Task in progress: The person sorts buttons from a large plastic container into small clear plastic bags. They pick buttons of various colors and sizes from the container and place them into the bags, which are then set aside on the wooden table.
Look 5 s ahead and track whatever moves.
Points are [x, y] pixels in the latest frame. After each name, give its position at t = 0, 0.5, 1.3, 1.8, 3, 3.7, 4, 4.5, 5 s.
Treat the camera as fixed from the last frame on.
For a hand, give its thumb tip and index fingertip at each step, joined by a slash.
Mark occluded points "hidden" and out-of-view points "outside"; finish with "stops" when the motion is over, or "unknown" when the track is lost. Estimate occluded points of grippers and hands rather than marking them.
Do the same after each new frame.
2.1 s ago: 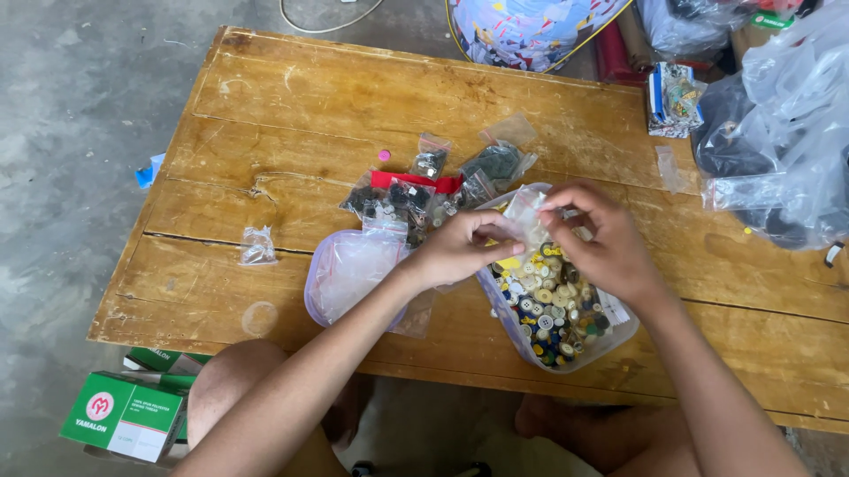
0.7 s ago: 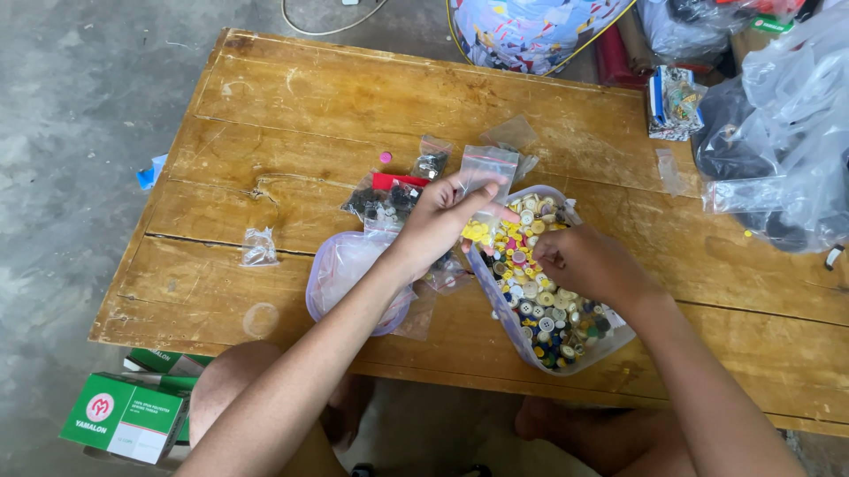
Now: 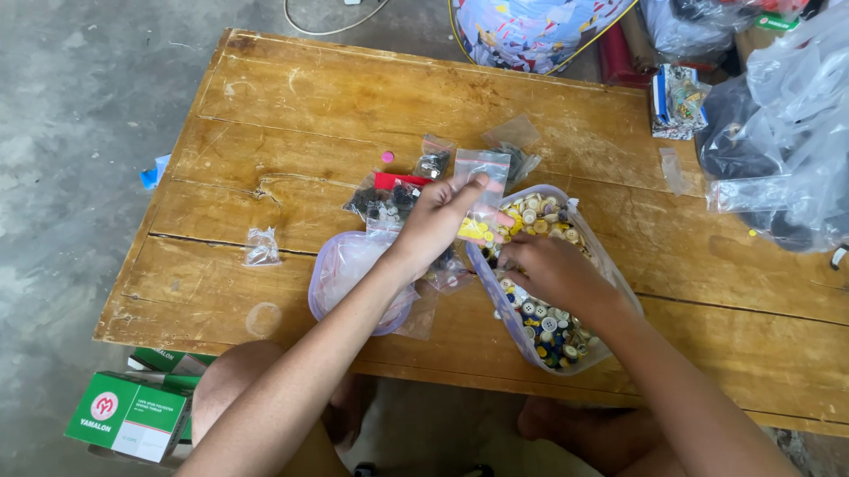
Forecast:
small clear zip bag of yellow buttons: [479, 195] [470, 184] [476, 191] [478, 188] [487, 185] [502, 181] [491, 198] [495, 234] [501, 241]
small yellow button: hidden hidden hidden hidden hidden hidden [516, 256] [539, 227] hidden
left hand: [484, 177]/[497, 183] [475, 167]/[492, 164] [496, 194]/[503, 178] [486, 173]/[509, 169] [465, 151]/[523, 190] [507, 173]/[521, 156] [503, 214]/[489, 158] [504, 253]/[512, 214] [512, 261]/[524, 220]
right hand: [509, 274]/[504, 262] [526, 269]/[525, 259] [514, 269]/[509, 262] [530, 275]/[536, 272] [520, 263]/[509, 256] [513, 269]/[514, 263] [518, 259]/[515, 263] [543, 239]/[536, 228] [527, 241]/[526, 225]

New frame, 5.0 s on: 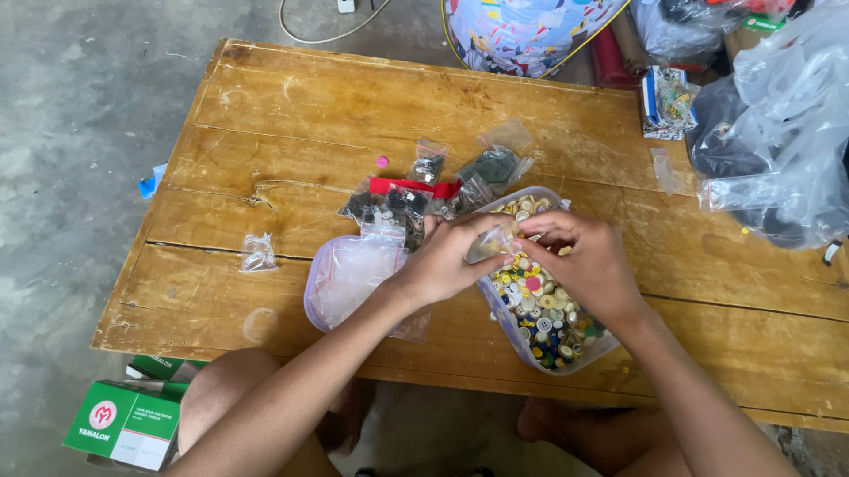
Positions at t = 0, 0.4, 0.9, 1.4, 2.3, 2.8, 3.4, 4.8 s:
small clear zip bag of yellow buttons: [494, 242] [489, 221] [452, 194] [458, 200] [464, 203] [465, 204] [476, 196] [468, 203]
left hand: [505, 262]/[515, 222] [505, 236]/[505, 211] [436, 161]/[472, 179] [441, 162]/[476, 183] [450, 168]/[482, 193] [452, 169]/[482, 195] [489, 194]/[494, 183] [457, 173]/[488, 185]
right hand: [519, 242]/[517, 226] [543, 229]/[536, 210] [533, 295]/[534, 289] [550, 275]/[542, 275] [524, 281]/[514, 279] [507, 279]/[503, 279] [527, 253]/[523, 249] [501, 272]/[490, 246]

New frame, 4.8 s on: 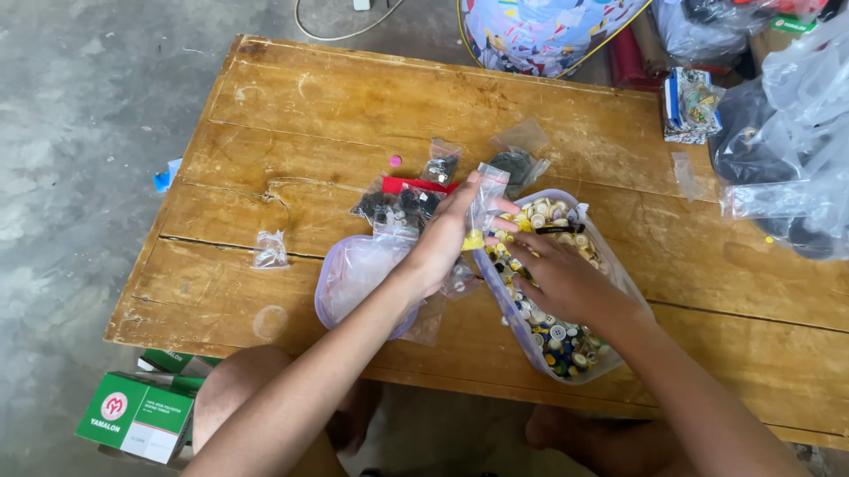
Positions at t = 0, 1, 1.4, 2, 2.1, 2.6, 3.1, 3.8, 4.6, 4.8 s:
small clear zip bag of yellow buttons: [484, 205] [486, 208] [487, 209] [487, 212] [486, 210] [488, 206] [497, 211] [496, 228] [518, 240] [522, 238]
left hand: [474, 175]/[505, 187] [475, 171]/[510, 192] [477, 172]/[513, 198] [477, 176]/[512, 206] [475, 175]/[511, 206] [483, 180]/[505, 198] [506, 225]/[512, 174] [503, 245]/[516, 196] [516, 260]/[525, 234] [522, 259]/[534, 228]
right hand: [516, 276]/[505, 250] [575, 261]/[563, 253] [577, 261]/[564, 248] [562, 266]/[559, 266] [558, 271]/[560, 266] [535, 273]/[539, 275] [535, 245]/[528, 243] [500, 252]/[504, 259] [550, 235]/[550, 226] [549, 242]/[545, 230]

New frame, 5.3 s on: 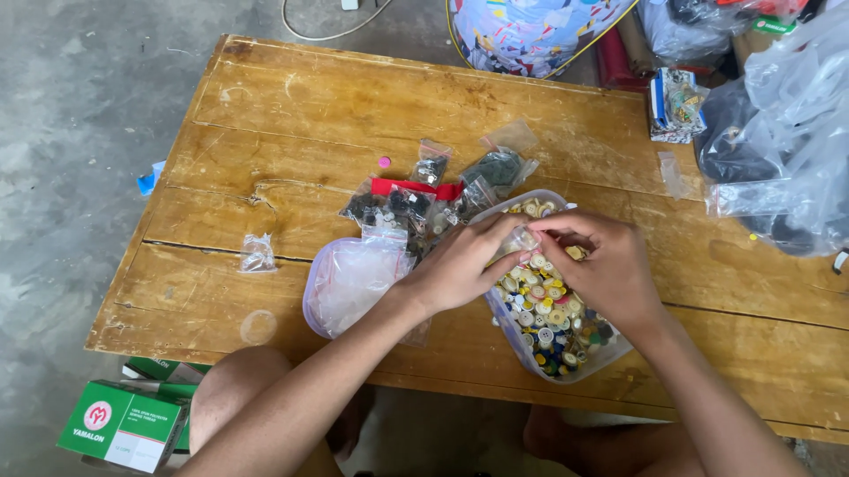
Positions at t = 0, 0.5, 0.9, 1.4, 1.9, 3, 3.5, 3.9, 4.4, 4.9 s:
small clear zip bag of yellow buttons: [516, 242] [478, 205] [477, 210] [481, 214] [483, 216] [484, 218] [484, 219] [494, 226] [512, 243] [511, 257]
small yellow button: hidden hidden hidden hidden hidden hidden hidden [552, 265] [542, 232] hidden
left hand: [519, 252]/[535, 218] [472, 173]/[488, 173] [462, 182]/[485, 183] [465, 186]/[484, 186] [467, 186]/[487, 189] [469, 184]/[493, 191] [466, 183]/[493, 199] [488, 192]/[519, 217] [533, 243]/[535, 222] [523, 234]/[522, 220]
right hand: [543, 236]/[529, 220] [555, 300]/[551, 290] [560, 297]/[558, 290] [543, 297]/[545, 285] [539, 305]/[537, 295] [543, 290]/[549, 291] [544, 299]/[542, 295] [551, 266]/[549, 264] [551, 232]/[548, 220] [537, 236]/[519, 224]

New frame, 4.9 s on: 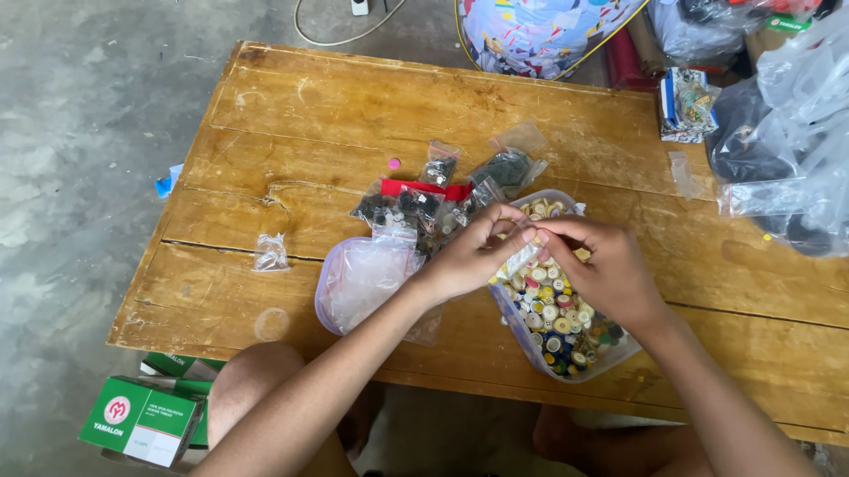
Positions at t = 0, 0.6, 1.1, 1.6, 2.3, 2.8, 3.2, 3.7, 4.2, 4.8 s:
small clear zip bag of yellow buttons: [517, 256] [517, 252] [531, 232] [535, 228] [488, 192] [491, 196] [491, 197] [490, 197] [489, 201] [494, 205]
left hand: [530, 233]/[529, 219] [523, 217]/[534, 229] [532, 268]/[535, 239] [524, 257]/[535, 219] [507, 189]/[498, 165] [514, 194]/[504, 168] [515, 196]/[506, 173] [511, 195]/[506, 173] [511, 199]/[507, 180] [513, 204]/[510, 184]
right hand: [543, 234]/[525, 223] [545, 238]/[535, 205] [560, 225]/[563, 198] [564, 226]/[561, 200] [514, 263]/[511, 246] [513, 261]/[510, 255] [518, 254]/[513, 254] [527, 251]/[531, 247] [516, 256]/[510, 247] [522, 252]/[514, 249]

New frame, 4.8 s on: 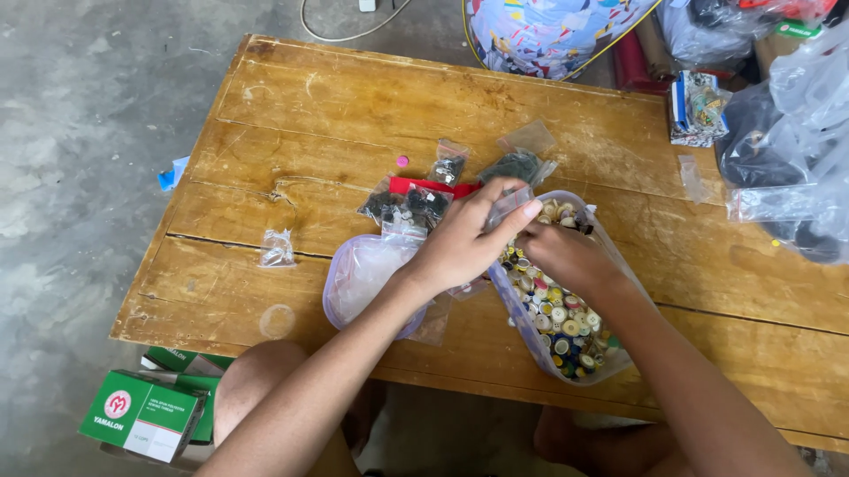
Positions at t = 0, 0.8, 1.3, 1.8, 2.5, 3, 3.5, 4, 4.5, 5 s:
small clear zip bag of yellow buttons: [509, 205] [502, 205] [533, 207] [525, 230] [526, 226] [558, 211] [553, 203] [551, 205] [554, 217] [508, 213]
small yellow button: hidden hidden [564, 202] [552, 222] hidden hidden hidden hidden hidden hidden
left hand: [530, 205]/[526, 185] [525, 194]/[522, 189] [535, 203]/[533, 218] [550, 251]/[543, 220] [553, 242]/[546, 218] [541, 250]/[536, 217] [532, 217]/[523, 205] [528, 202]/[528, 194] [525, 181]/[537, 203] [513, 175]/[540, 210]
right hand: [532, 254]/[524, 250] [534, 242]/[530, 245] [558, 217]/[559, 210] [555, 232]/[547, 218] [560, 223]/[542, 216] [606, 189]/[602, 190] [582, 197]/[566, 200] [581, 195]/[564, 194] [588, 195]/[570, 193] [581, 208]/[580, 200]

